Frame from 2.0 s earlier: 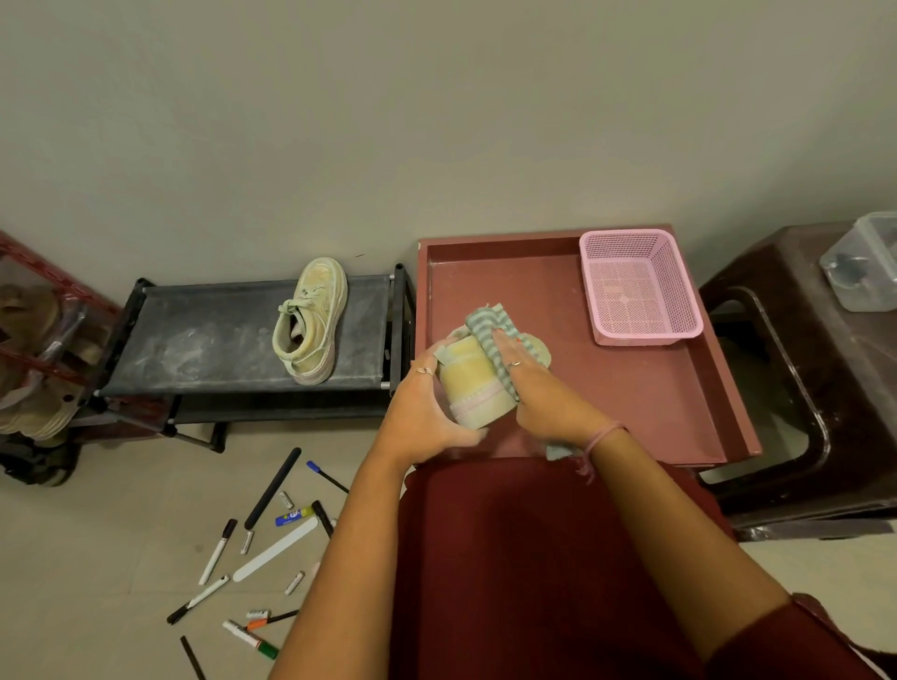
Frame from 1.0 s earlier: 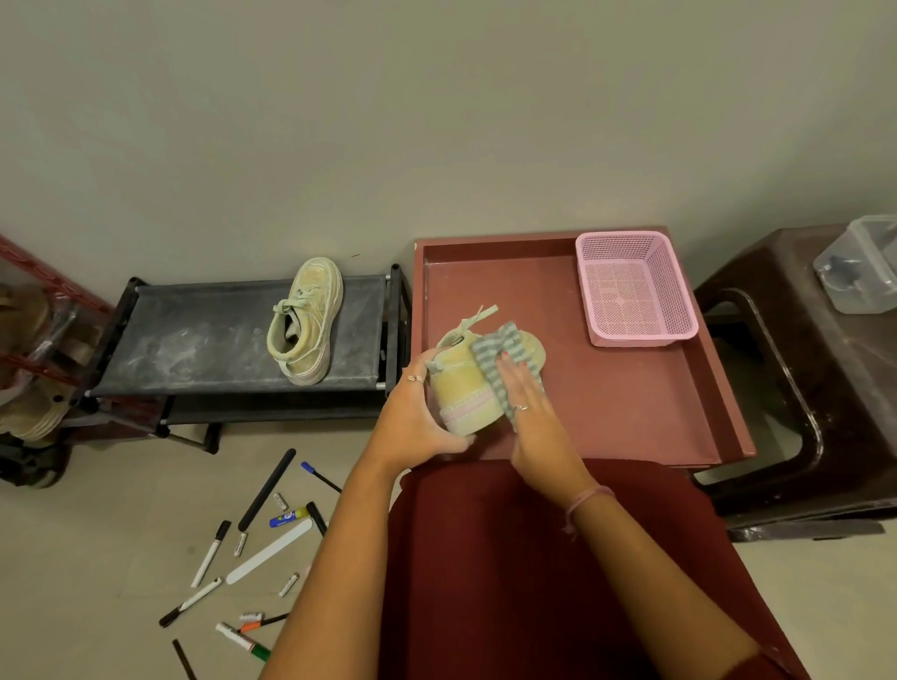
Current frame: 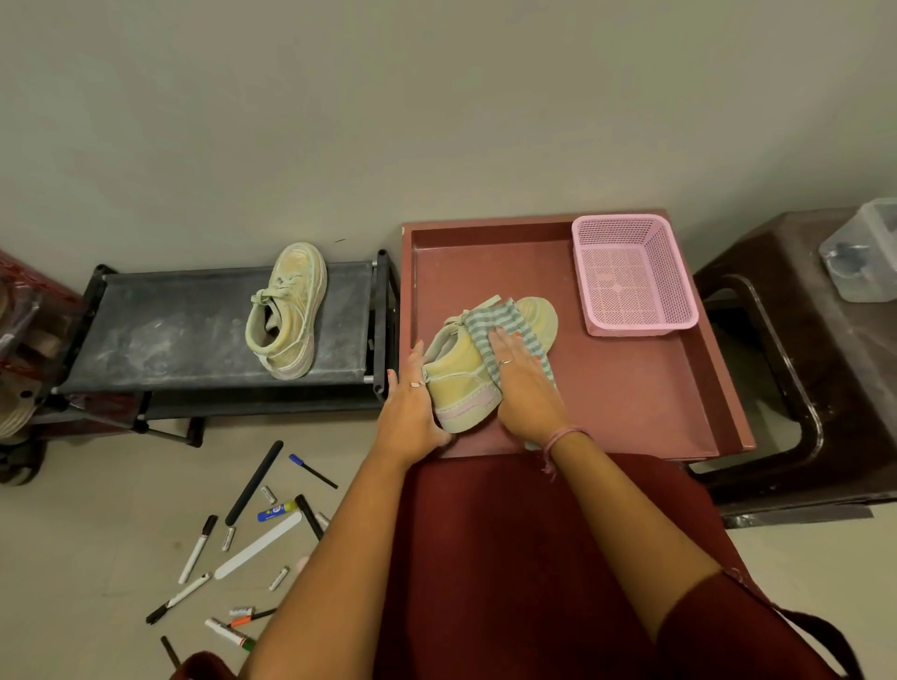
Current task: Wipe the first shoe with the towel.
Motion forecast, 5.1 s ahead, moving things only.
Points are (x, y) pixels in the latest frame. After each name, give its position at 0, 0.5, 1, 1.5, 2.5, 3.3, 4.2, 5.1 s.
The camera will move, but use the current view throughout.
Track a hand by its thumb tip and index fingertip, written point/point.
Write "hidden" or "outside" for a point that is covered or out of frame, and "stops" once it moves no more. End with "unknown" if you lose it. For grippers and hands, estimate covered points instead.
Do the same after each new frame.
pale yellow sneaker: (474, 363) (489, 359) (486, 364) (482, 361) (493, 374) (505, 375) stops
green striped towel: (509, 344) (495, 362) (509, 362) (508, 356) (559, 349) (597, 364) (573, 363) (557, 394)
left hand: (461, 434)/(415, 346) (488, 397)/(412, 345) (481, 396)/(423, 353) (481, 393)/(423, 350) (489, 415)/(433, 363) (475, 411)/(437, 349) (470, 415)/(440, 352) (468, 420)/(442, 360)
right hand: (509, 389)/(493, 330) (493, 416)/(477, 354) (492, 404)/(487, 349) (497, 399)/(497, 345) (545, 376)/(541, 338) (597, 387)/(584, 341) (551, 391)/(533, 346) (525, 422)/(551, 372)

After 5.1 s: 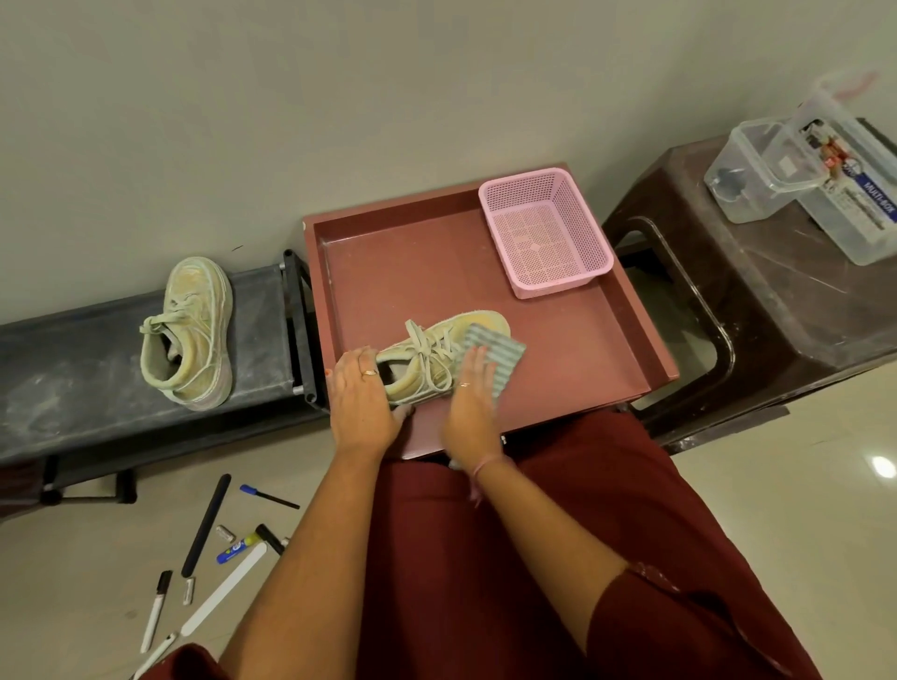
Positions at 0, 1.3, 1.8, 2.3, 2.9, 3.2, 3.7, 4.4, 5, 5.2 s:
green striped towel: (491, 365) (517, 332) (495, 329) (470, 327) (473, 326) (488, 326) (497, 353) (483, 410) (477, 382) (437, 434)
right hand: (465, 399)/(481, 344) (494, 358)/(474, 350) (488, 362)/(471, 347) (479, 356)/(463, 347) (496, 346)/(483, 333) (491, 366)/(486, 322) (527, 349)/(504, 328) (490, 386)/(468, 368) (464, 394)/(494, 343) (445, 411)/(439, 387)

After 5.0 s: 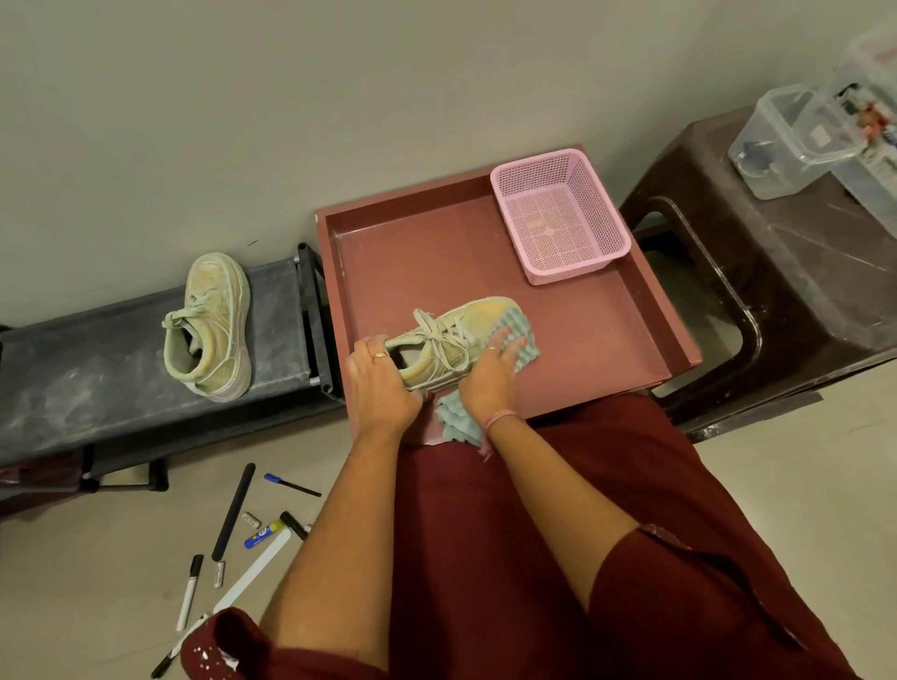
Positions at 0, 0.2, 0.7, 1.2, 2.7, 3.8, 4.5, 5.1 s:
green striped towel: (491, 370) (451, 423) (440, 338) (439, 349) (476, 340) (505, 333) (519, 392) (455, 405)
right hand: (477, 383)/(508, 331) (459, 400)/(452, 377) (481, 368)/(438, 332) (462, 360)/(436, 340) (504, 386)/(474, 365) (514, 367)/(486, 352) (531, 369)/(509, 357) (465, 410)/(469, 364)

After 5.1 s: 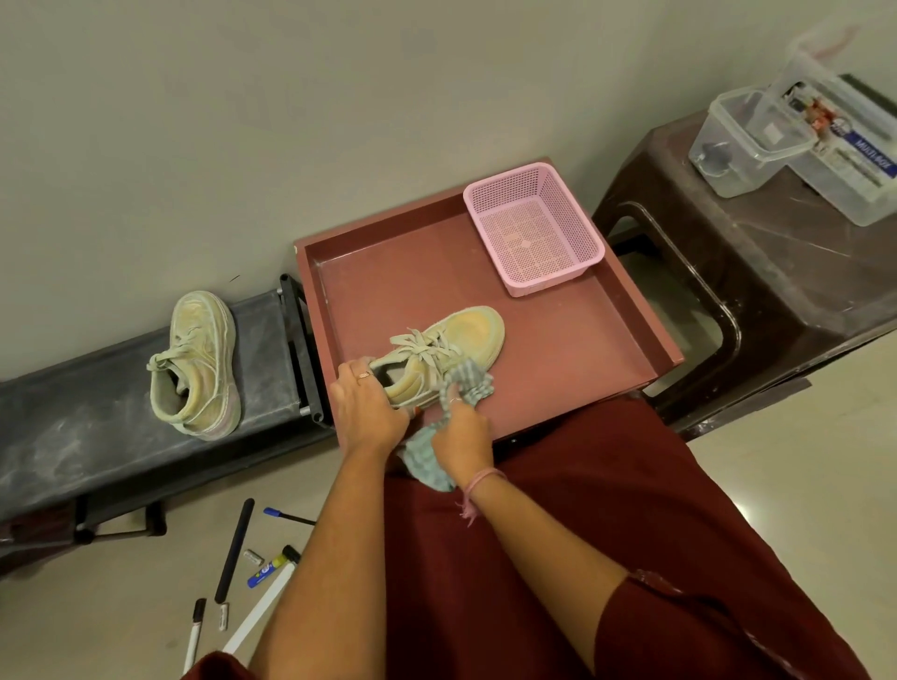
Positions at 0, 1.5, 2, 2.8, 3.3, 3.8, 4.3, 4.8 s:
pale yellow sneaker: (437, 359) (438, 366) (433, 362) (416, 367) (419, 365) (434, 349) (406, 345) (419, 376)
green striped towel: (446, 423) (513, 382) (511, 408) (494, 365) (510, 365) (519, 405) (486, 408) (514, 370)
left hand: (415, 407)/(371, 361) (411, 415)/(370, 363) (392, 381)/(349, 327) (459, 394)/(428, 406) (457, 391)/(427, 403) (445, 387)/(435, 395) (477, 395)/(407, 391) (390, 407)/(380, 409)
right hand: (455, 428)/(457, 381) (510, 360)/(504, 309) (515, 383)/(512, 357) (502, 385)/(482, 342) (528, 357)/(499, 325) (515, 379)/(494, 362) (488, 396)/(456, 364) (521, 368)/(470, 328)

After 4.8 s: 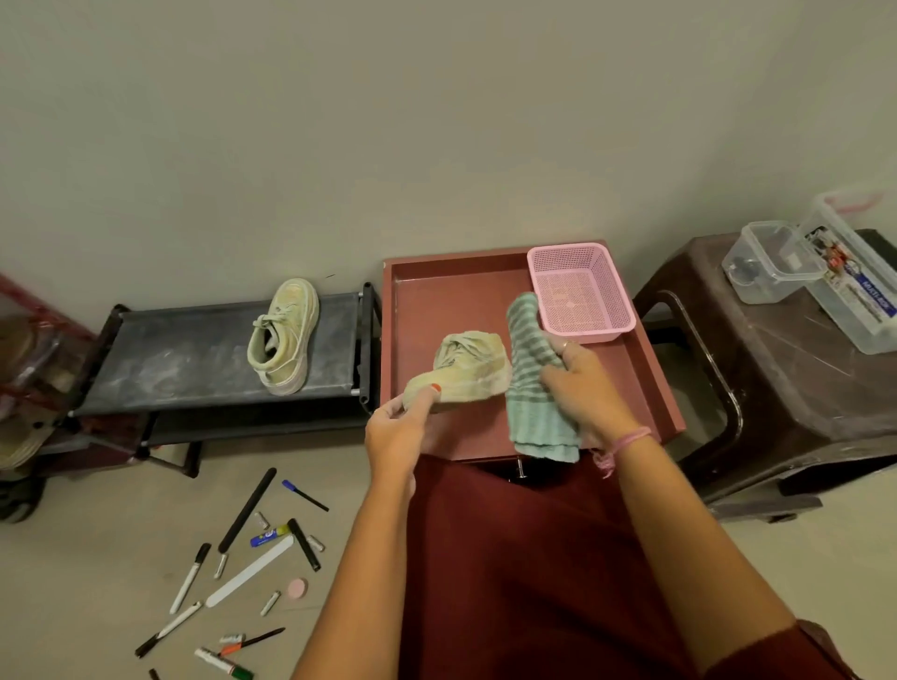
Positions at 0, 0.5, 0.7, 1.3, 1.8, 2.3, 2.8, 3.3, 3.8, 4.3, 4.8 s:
pale yellow sneaker: (462, 373) (466, 387) (465, 386) (493, 378) (506, 374) (514, 368) (524, 376) (487, 371) (481, 384) (474, 361) (466, 357)
green striped towel: (537, 381) (495, 377) (502, 392) (527, 395) (523, 338) (532, 382) (546, 389) (531, 395) (483, 381) (466, 357) (485, 339)
left hand: (437, 387)/(424, 393) (454, 393)/(432, 385) (459, 388)/(435, 383) (480, 372)/(463, 345) (512, 361)/(506, 336) (503, 353)/(498, 331) (503, 355)/(504, 334) (502, 357)/(457, 338) (433, 386)/(411, 381) (442, 366)/(427, 367) (438, 357)/(417, 352)
right hand: (543, 381)/(511, 342) (495, 430)/(479, 362) (503, 416)/(491, 353) (538, 420)/(523, 347) (525, 387)/(515, 331) (530, 362)/(514, 312) (544, 400)/(543, 336) (526, 439)/(527, 361) (489, 429)/(471, 366) (461, 396)/(445, 345) (487, 383)/(480, 326)

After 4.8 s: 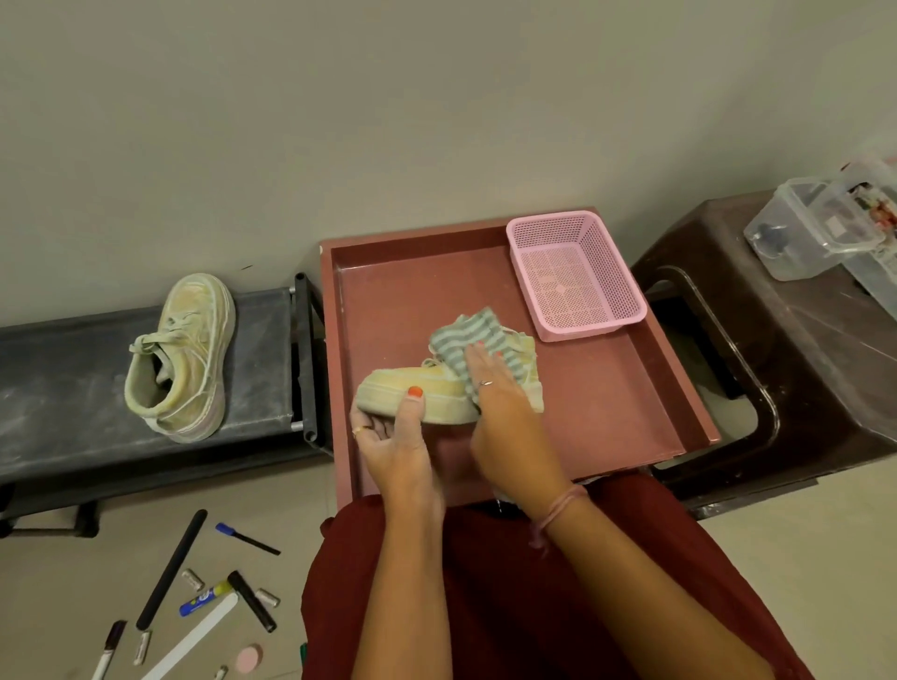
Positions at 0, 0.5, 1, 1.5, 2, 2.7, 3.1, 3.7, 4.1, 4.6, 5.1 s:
pale yellow sneaker: (451, 381) (451, 378) (439, 385) (441, 380) (438, 381) (441, 378) (436, 379) (433, 378) (439, 377) (436, 375) (420, 382)
green striped towel: (476, 353) (557, 380) (485, 368) (463, 403) (451, 378) (430, 381) (481, 409) (523, 433) (502, 470) (529, 375) (465, 382)
left hand: (415, 389)/(380, 376) (411, 390)/(376, 375) (409, 391)/(368, 373) (412, 390)/(367, 370) (402, 391)/(365, 377) (388, 389)/(361, 388) (384, 391)/(362, 389) (387, 387)/(364, 384) (382, 394)/(365, 391) (372, 401)/(353, 396) (406, 388)/(337, 405)
right hand: (484, 415)/(468, 336) (563, 371)/(539, 337) (492, 391)/(471, 335) (482, 422)/(453, 359) (466, 439)/(460, 359) (428, 441)/(424, 374) (480, 445)/(472, 378) (538, 440)/(525, 377) (517, 442)/(486, 387) (537, 369)/(526, 333) (457, 424)/(453, 379)

